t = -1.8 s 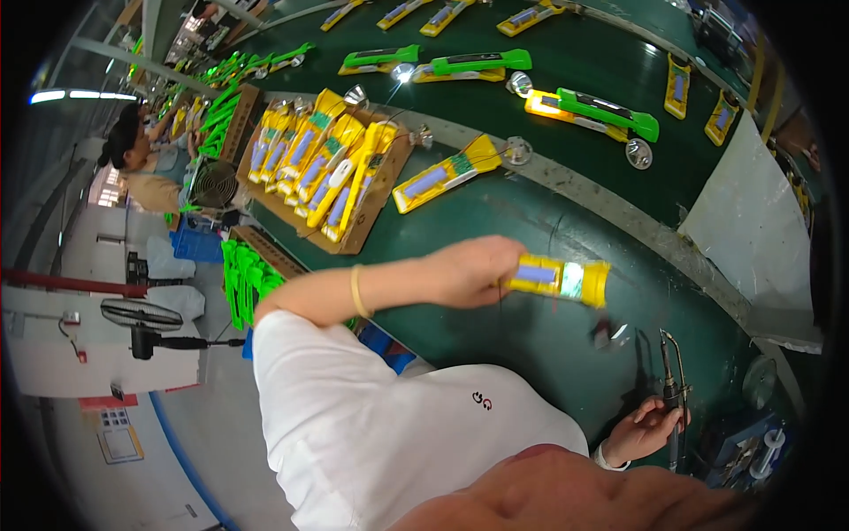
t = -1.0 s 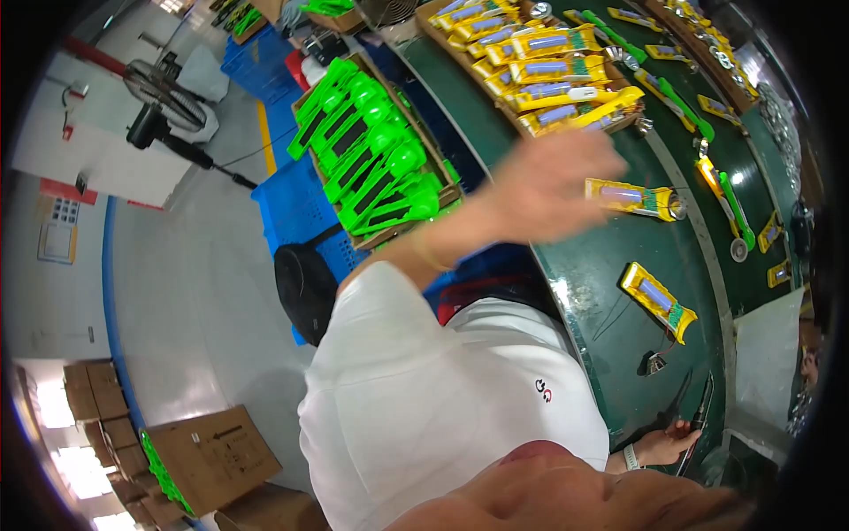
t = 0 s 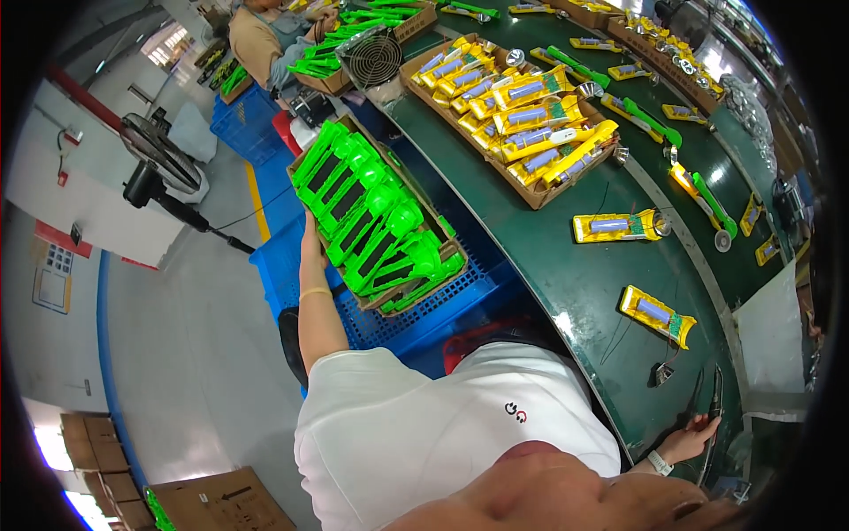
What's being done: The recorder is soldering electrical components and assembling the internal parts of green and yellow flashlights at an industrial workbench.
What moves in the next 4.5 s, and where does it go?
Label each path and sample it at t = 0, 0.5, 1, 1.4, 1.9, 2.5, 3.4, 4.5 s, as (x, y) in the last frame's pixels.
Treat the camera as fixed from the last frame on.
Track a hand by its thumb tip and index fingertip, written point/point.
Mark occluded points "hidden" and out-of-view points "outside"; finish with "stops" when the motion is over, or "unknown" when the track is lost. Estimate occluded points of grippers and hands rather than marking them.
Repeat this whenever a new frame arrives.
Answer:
soldering iron: (715, 409) (709, 411) (711, 415) (715, 413) (709, 419) (719, 450) hidden hidden
shallow cardboard box: (369, 212) (365, 211) (362, 215) (367, 209) (348, 214) (694, 245) hidden hidden
bunch of green flashlight covers: (361, 210) (357, 208) (351, 211) (358, 199) (326, 200) (620, 185) (735, 357) (735, 357)
left hand: (309, 211)/(327, 207) (315, 213)/(313, 222) (310, 215)/(320, 212) (303, 203)/(313, 202) (269, 211)/(286, 202) (593, 73)/(598, 56) unknown
right hand: (714, 422)/(714, 412) (706, 421)/(708, 410) (712, 423)/(707, 416) (715, 425)/(710, 415) (711, 429)/(704, 423) (721, 459)/(722, 454) unknown

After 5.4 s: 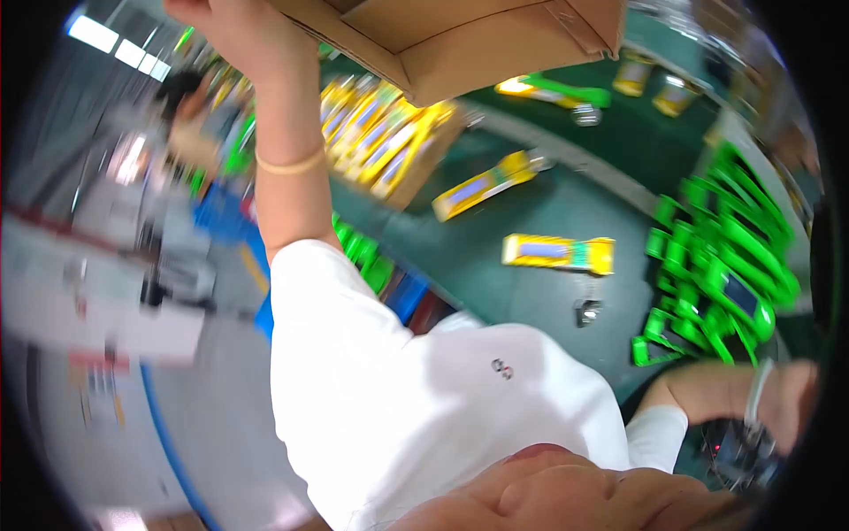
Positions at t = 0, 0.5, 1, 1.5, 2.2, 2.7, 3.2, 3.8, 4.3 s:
shallow cardboard box: (451, 33) (244, 310) (296, 302) stops
bunch of green flashlight covers: (716, 265) (716, 265) (716, 265) (720, 284) (705, 275) (707, 270) (714, 269) (716, 268) (749, 265)
left hand: outside (212, 329)/(217, 329) (242, 221)/(222, 212) (701, 309)/(751, 292) (687, 394)/(710, 406) (745, 173)/(762, 139) (655, 396)/(697, 418) (684, 362)/(713, 387) (773, 260)/(798, 191)

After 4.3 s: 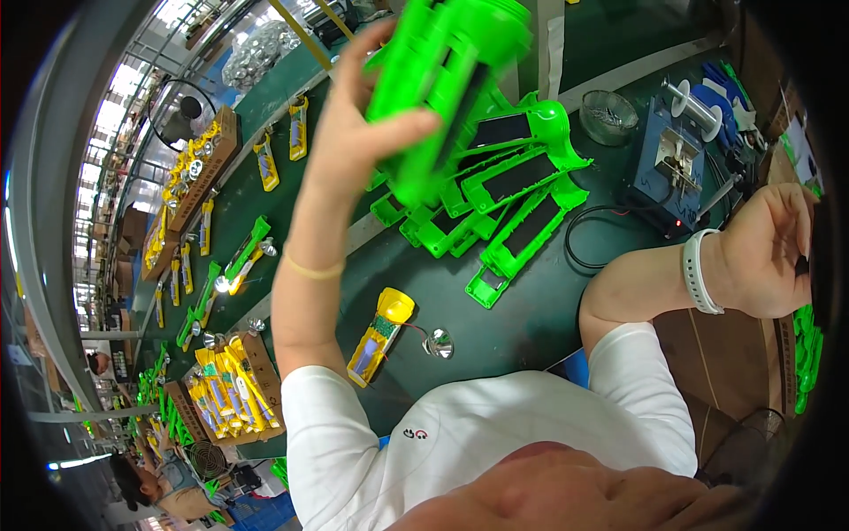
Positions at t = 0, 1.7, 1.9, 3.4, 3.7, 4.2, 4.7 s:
soldering iron: (803, 265) hidden (742, 212) (481, 284) (477, 283) (516, 279) (511, 311)
yellow flashlight housing with battery: (379, 336) (379, 336) (379, 336) (379, 336) (389, 357) (412, 347) (412, 347)
bunch of green flashlight covers: (471, 133) (488, 224) stops
green flashlight cover with solar panel: hidden hidden hidden (437, 354) (404, 282) (394, 315) (394, 315)
left hand: (443, 125)/(394, 29) outside/(589, 525) outside (394, 408)/(393, 410) (373, 384)/(355, 360) (358, 375)/(346, 347) (393, 367)/(383, 349)

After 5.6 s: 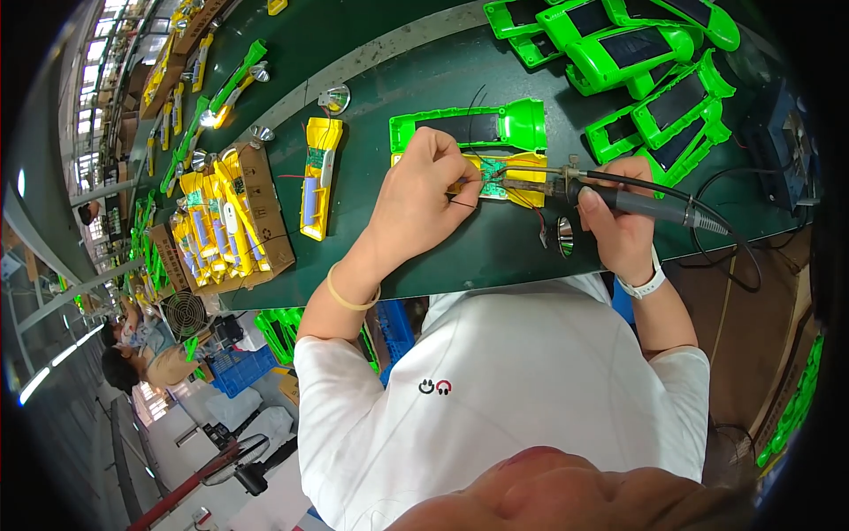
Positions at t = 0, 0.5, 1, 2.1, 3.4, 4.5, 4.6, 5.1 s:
soldering iron: (604, 196) (614, 192) (622, 193) (631, 189) (651, 184) (605, 165) (605, 167) (598, 134)
green flashlight cover with solar panel: (468, 127) (468, 127) (468, 127) (468, 127) (468, 127) (468, 127) (468, 127) (500, 151)
left hand: (470, 188)/(470, 179) (470, 192)/(473, 178) (459, 206)/(463, 193) (460, 203)/(479, 183) (476, 144)/(476, 137) (490, 160)/(487, 156) stops
right hand: (583, 199)/(605, 184) (607, 189)/(624, 170) (617, 193)/(633, 176) (635, 185)/(647, 174) (683, 196)/(680, 178) (590, 160)/(606, 146) (590, 162)/(607, 148) (580, 133)/(593, 115)

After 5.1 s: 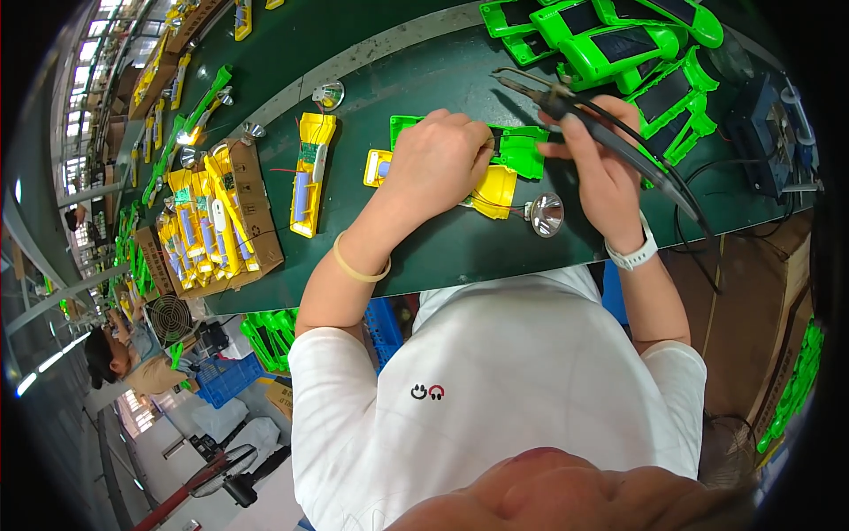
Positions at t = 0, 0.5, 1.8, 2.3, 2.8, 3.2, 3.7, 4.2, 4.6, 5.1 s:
soldering iron: (590, 126) (593, 141) (604, 167) (688, 207) (695, 185) (659, 168) (649, 133) (594, 135) (592, 141) (653, 158)
yellow flashlight housing with battery: (475, 187) (475, 187) (475, 187) (475, 187) (475, 187) (431, 195) (287, 33) (268, 54) stops
green flashlight cover with solar panel: (494, 146) (492, 156) (482, 152) (472, 156) (470, 155) (450, 172) (291, 13) (266, 35) stops
green flashlight cover with solar panel: hidden hidden hidden hidden (675, 139) (638, 136) (414, 170) (414, 45) (446, 115) (446, 115)
yellow flashlight housing with battery: hidden hidden hidden hidden hidden hidden hidden outside outside (436, 102)
left hand: (483, 151)/(477, 150) (461, 160)/(456, 149) (418, 151)/(422, 145) (407, 153)/(409, 147) (424, 136)/(434, 118) (402, 195)/(394, 168) (294, 56)/(283, 31) (408, 69)/(399, 45) outside (402, 138)/(410, 93)
right hand: (574, 124)/(586, 108) (572, 138)/(584, 122) (607, 164)/(619, 149) (697, 244)/(680, 200) (702, 243)/(716, 189) (657, 279)/(698, 211) (673, 204)/(678, 131) (627, 170)/(599, 146) (614, 170)/(589, 159) (676, 206)/(676, 157)

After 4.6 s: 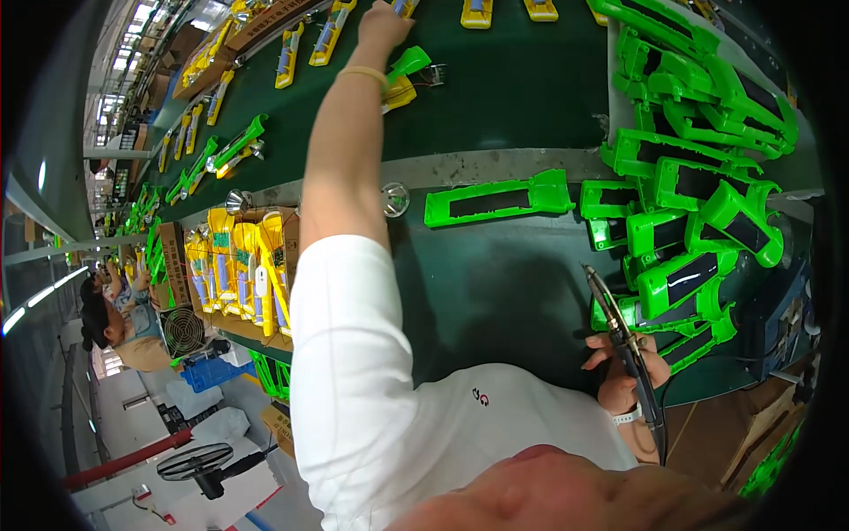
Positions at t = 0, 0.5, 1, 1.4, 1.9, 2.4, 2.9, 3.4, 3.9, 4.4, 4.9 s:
soldering iron: (627, 348) (667, 367) (679, 353) (649, 365) (619, 369) (611, 366) (618, 370) (626, 367) (619, 366) (607, 368) (633, 370)
yellow flashlight housing with battery: (402, 8) (517, 275) (520, 335) stops
left hand: (405, 22)/(372, 10) (470, 276)/(492, 241) (426, 327)/(442, 287) (480, 335)/(497, 323) (506, 338)/(514, 338) (506, 334)/(510, 331) (506, 334)/(510, 331) (469, 352)/(467, 340) (503, 340)/(514, 339) stops
right hand: (631, 389)/(618, 354) (664, 411)/(684, 369) (686, 397)/(698, 354) (659, 379)/(667, 355) (619, 373)/(636, 357) (592, 364)/(613, 355) (612, 370)/(631, 356) (618, 366)/(636, 350) (615, 367)/(632, 352) (603, 365)/(620, 355) (633, 371)/(645, 357)

